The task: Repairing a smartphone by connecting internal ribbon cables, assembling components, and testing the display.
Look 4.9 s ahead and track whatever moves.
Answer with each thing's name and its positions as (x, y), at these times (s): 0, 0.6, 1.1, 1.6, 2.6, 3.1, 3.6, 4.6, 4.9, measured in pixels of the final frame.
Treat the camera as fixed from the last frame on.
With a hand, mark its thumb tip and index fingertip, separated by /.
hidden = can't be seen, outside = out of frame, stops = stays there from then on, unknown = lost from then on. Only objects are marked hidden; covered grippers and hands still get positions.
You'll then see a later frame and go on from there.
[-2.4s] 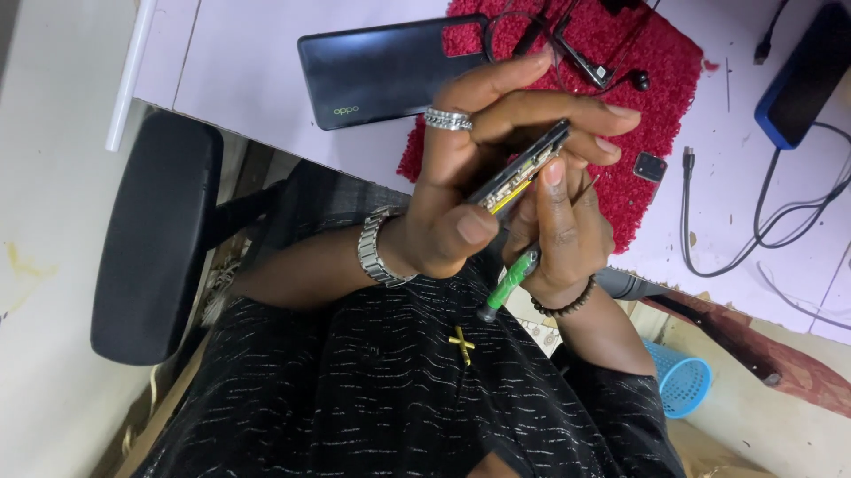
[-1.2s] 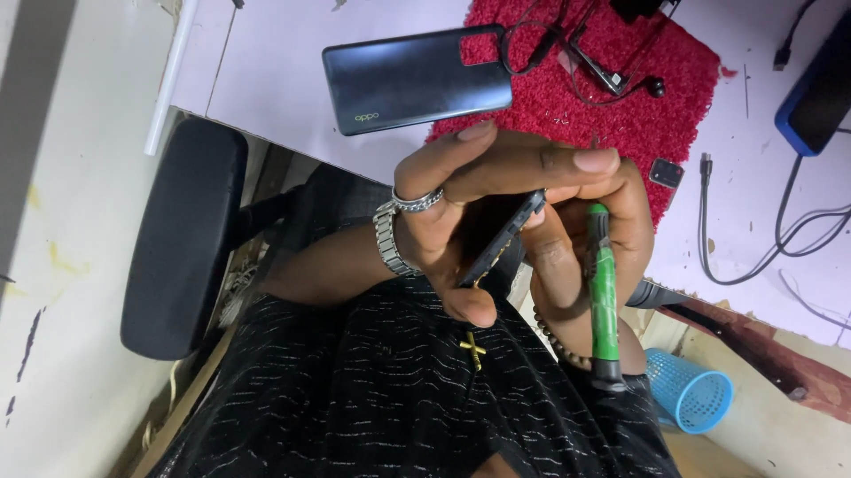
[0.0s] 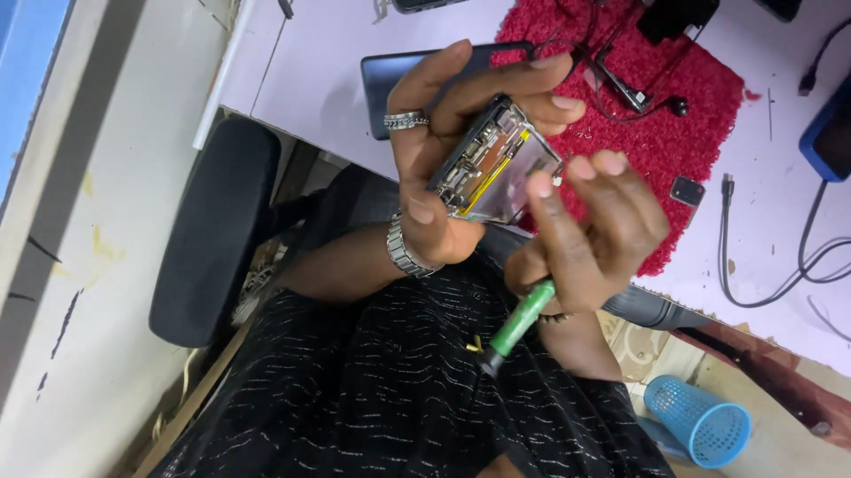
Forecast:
opened Oppo smartphone with exposed battery: (497, 166) (494, 171) (493, 172) (498, 178) (494, 225) (493, 218) (505, 173) (515, 158) (522, 164)
green screwdriver: (523, 319) (500, 295) (497, 299) (502, 299) (493, 330) (489, 327) (512, 307) (540, 288) (526, 281)
left hand: (420, 209)/(460, 62) (432, 221)/(472, 77) (425, 216)/(472, 72) (433, 217)/(481, 76) (468, 288)/(483, 143) (473, 275)/(511, 138) (447, 207)/(502, 91) (459, 128)/(534, 63) (474, 146)/(542, 70)
right hand: (535, 191)/(543, 179) (511, 239)/(524, 163) (511, 243)/(519, 171) (528, 229)/(525, 173) (542, 253)/(531, 206) (524, 256)/(528, 204) (535, 225)/(531, 169) (551, 231)/(549, 148) (556, 181)/(554, 149)

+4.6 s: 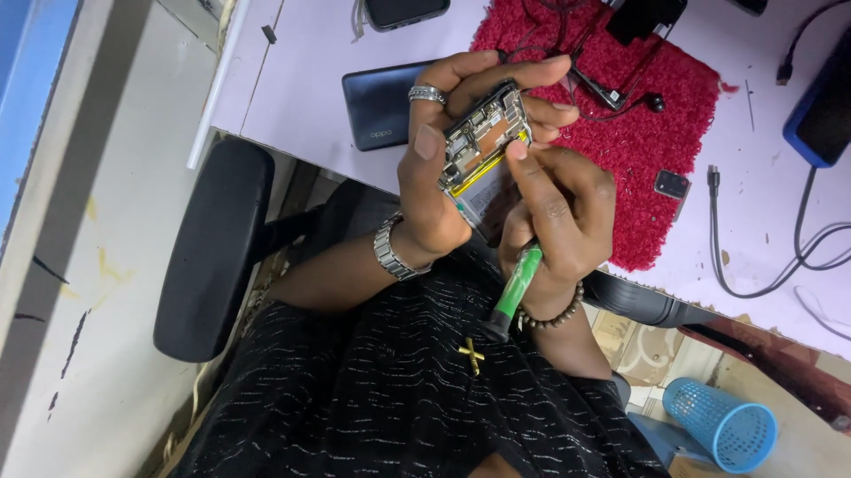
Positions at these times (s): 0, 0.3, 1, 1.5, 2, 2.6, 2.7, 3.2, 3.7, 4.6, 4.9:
opened Oppo smartphone with exposed battery: (484, 162) (492, 167) (510, 113) (570, 71) (492, 126) (529, 171) (533, 177) (531, 175) (529, 170) stops
green screwdriver: (517, 284) (505, 280) (561, 222) (594, 238) (626, 196) (671, 161) (687, 162) (671, 151) (655, 140) (639, 128) (639, 134)
left hand: (426, 136)/(496, 72) (439, 151)/(503, 79) (462, 56)/(470, 23) (568, 160)/(520, 39) (420, 113)/(570, 97) (477, 133)/(597, 152) (481, 140)/(597, 162) (498, 143)/(560, 158) (506, 147)/(580, 172) (503, 143)/(490, 176) (505, 136)/(584, 165)
right hand: (521, 228)/(519, 151) (527, 181)/(522, 151) (529, 164)/(528, 156) (570, 166)/(566, 157) (588, 173)/(631, 144) (656, 131)/(657, 128) (668, 129)/(658, 124) (575, 122)/(607, 107) (579, 108)/(603, 110) (614, 117)/(604, 118) (603, 109)/(606, 123)

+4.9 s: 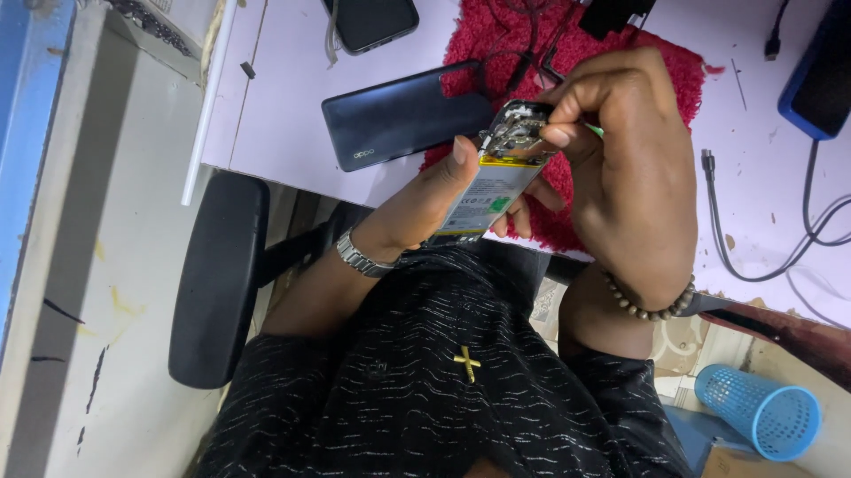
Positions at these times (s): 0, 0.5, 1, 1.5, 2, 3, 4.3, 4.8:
opened Oppo smartphone with exposed battery: (497, 173) (496, 173) (491, 168) (493, 170) (489, 168) (520, 147) (620, 168) (623, 140)
green screwdriver: (596, 130) (599, 131) (602, 133) (602, 135) (617, 143) (646, 159) stops
left hand: (464, 145)/(557, 163) (462, 143)/(554, 193) (452, 139)/(550, 171) (463, 139)/(523, 153) (452, 132)/(505, 163) (509, 207)/(522, 110) outside/(525, 423) (449, 465)/(462, 401)
right hand: (565, 107)/(565, 122) (557, 107)/(563, 120) (537, 136)/(562, 113) (556, 132)/(559, 105) (535, 144)/(535, 101) (483, 259)/(557, 113) (676, 223)/(623, 54) (665, 205)/(690, 12)

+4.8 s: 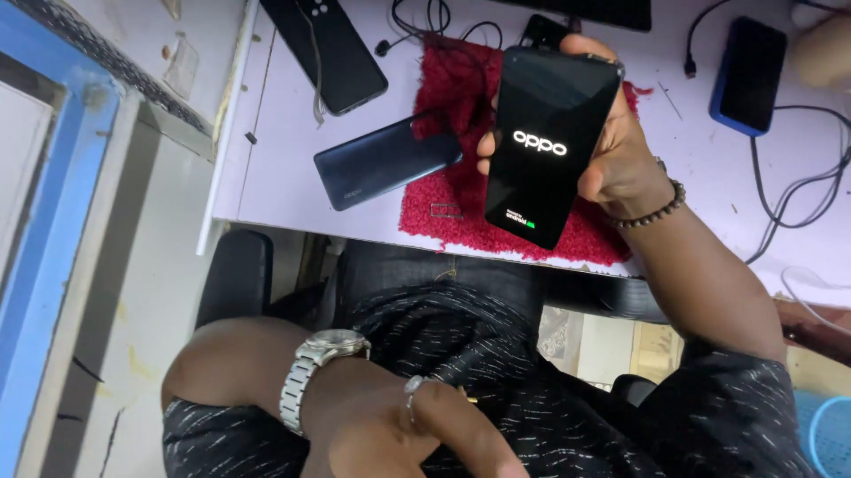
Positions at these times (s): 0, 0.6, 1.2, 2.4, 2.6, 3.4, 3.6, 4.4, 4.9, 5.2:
opened Oppo smartphone with exposed battery: (545, 146) (520, 126) (508, 116) (498, 122) (499, 122) (495, 127) (493, 129) (491, 128) (508, 104) (508, 108)
left hand: (444, 444)/(445, 376) (509, 247)/(449, 127) (509, 241)/(471, 129) (509, 221)/(445, 117) (507, 222)/(443, 118) (495, 218)/(441, 121) (495, 221)/(444, 124) (500, 224)/(448, 127) (500, 227)/(437, 121) (492, 214)/(448, 125)
right hand: (593, 192)/(566, 48) (546, 169)/(554, 39) (526, 142)/(552, 41) (522, 156)/(531, 47) (519, 155)/(529, 42) (510, 176)/(478, 131) (506, 179)/(482, 105) (503, 171)/(472, 108) (551, 112)/(497, 96) (544, 119)/(480, 94)

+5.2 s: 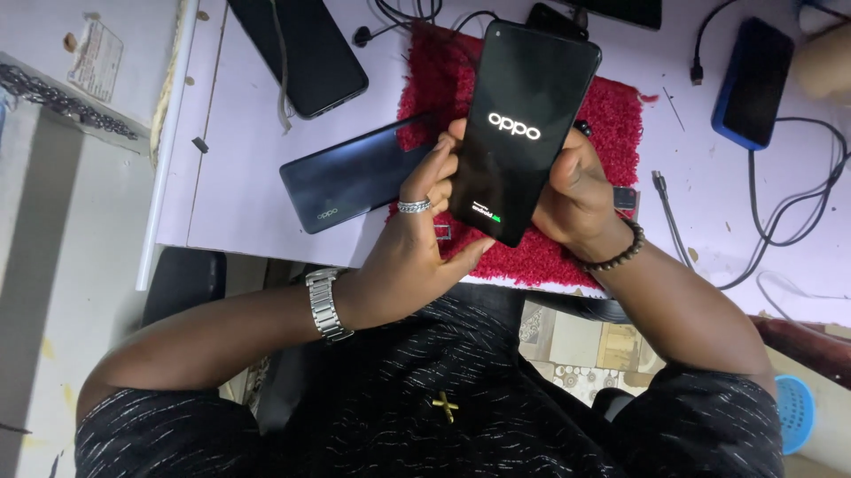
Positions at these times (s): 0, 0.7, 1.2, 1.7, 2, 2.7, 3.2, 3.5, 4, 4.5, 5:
opened Oppo smartphone with exposed battery: (519, 133) (504, 138) (489, 155) (494, 146) (524, 125) (554, 105) (498, 210) (495, 220) (494, 227) (503, 237) (499, 233)
left hand: (490, 245)/(445, 148) (470, 223)/(453, 157) (474, 224)/(478, 179) (474, 225)/(454, 194) (477, 229)/(457, 159) (486, 231)/(475, 158) (482, 324)/(478, 210) (473, 335)/(480, 220) (490, 304)/(481, 236) (504, 309)/(493, 252) (494, 285)/(487, 224)
right hand: (567, 160)/(484, 111) (474, 194)/(543, 95) (463, 203)/(540, 117) (463, 206)/(543, 114) (506, 199)/(544, 93) (598, 130)/(514, 101) (513, 259)/(480, 161) (509, 269)/(476, 167) (512, 275)/(481, 174) (519, 286)/(483, 182) (521, 271)/(478, 176)

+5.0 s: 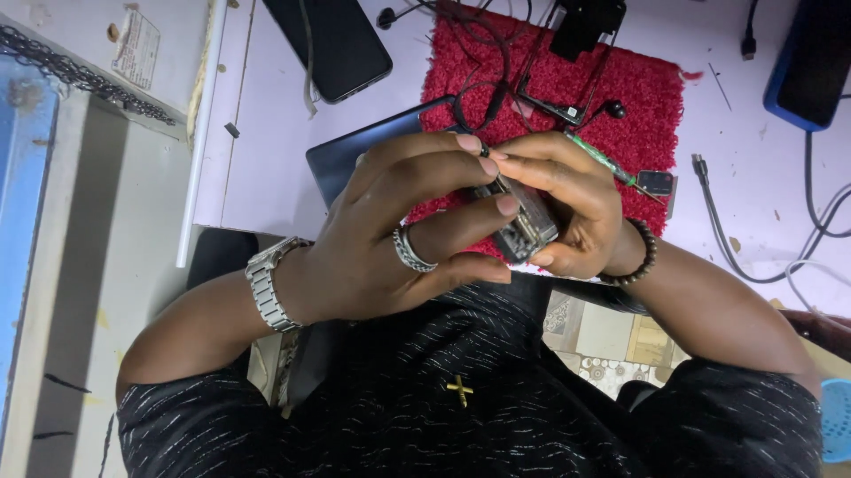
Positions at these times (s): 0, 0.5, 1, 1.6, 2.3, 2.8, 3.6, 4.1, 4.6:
opened Oppo smartphone with exposed battery: (519, 219) (546, 141) (567, 106) (557, 121) (561, 111) (557, 114) (526, 154) (506, 198) (445, 182)
left hand: (512, 271)/(505, 209) (520, 253)/(500, 161) outside outside (312, 454)/(394, 461) (292, 461)/(382, 463) (512, 264)/(486, 62) (509, 277)/(516, 121) (394, 166)/(478, 98)
right hand: (541, 258)/(499, 161) (593, 172)/(521, 124) (623, 115)/(520, 88) (614, 131)/(517, 93) (615, 118)/(513, 93) (613, 122)/(520, 90) (499, 214)/(572, 111) (496, 257)/(593, 135) (550, 304)/(563, 162)

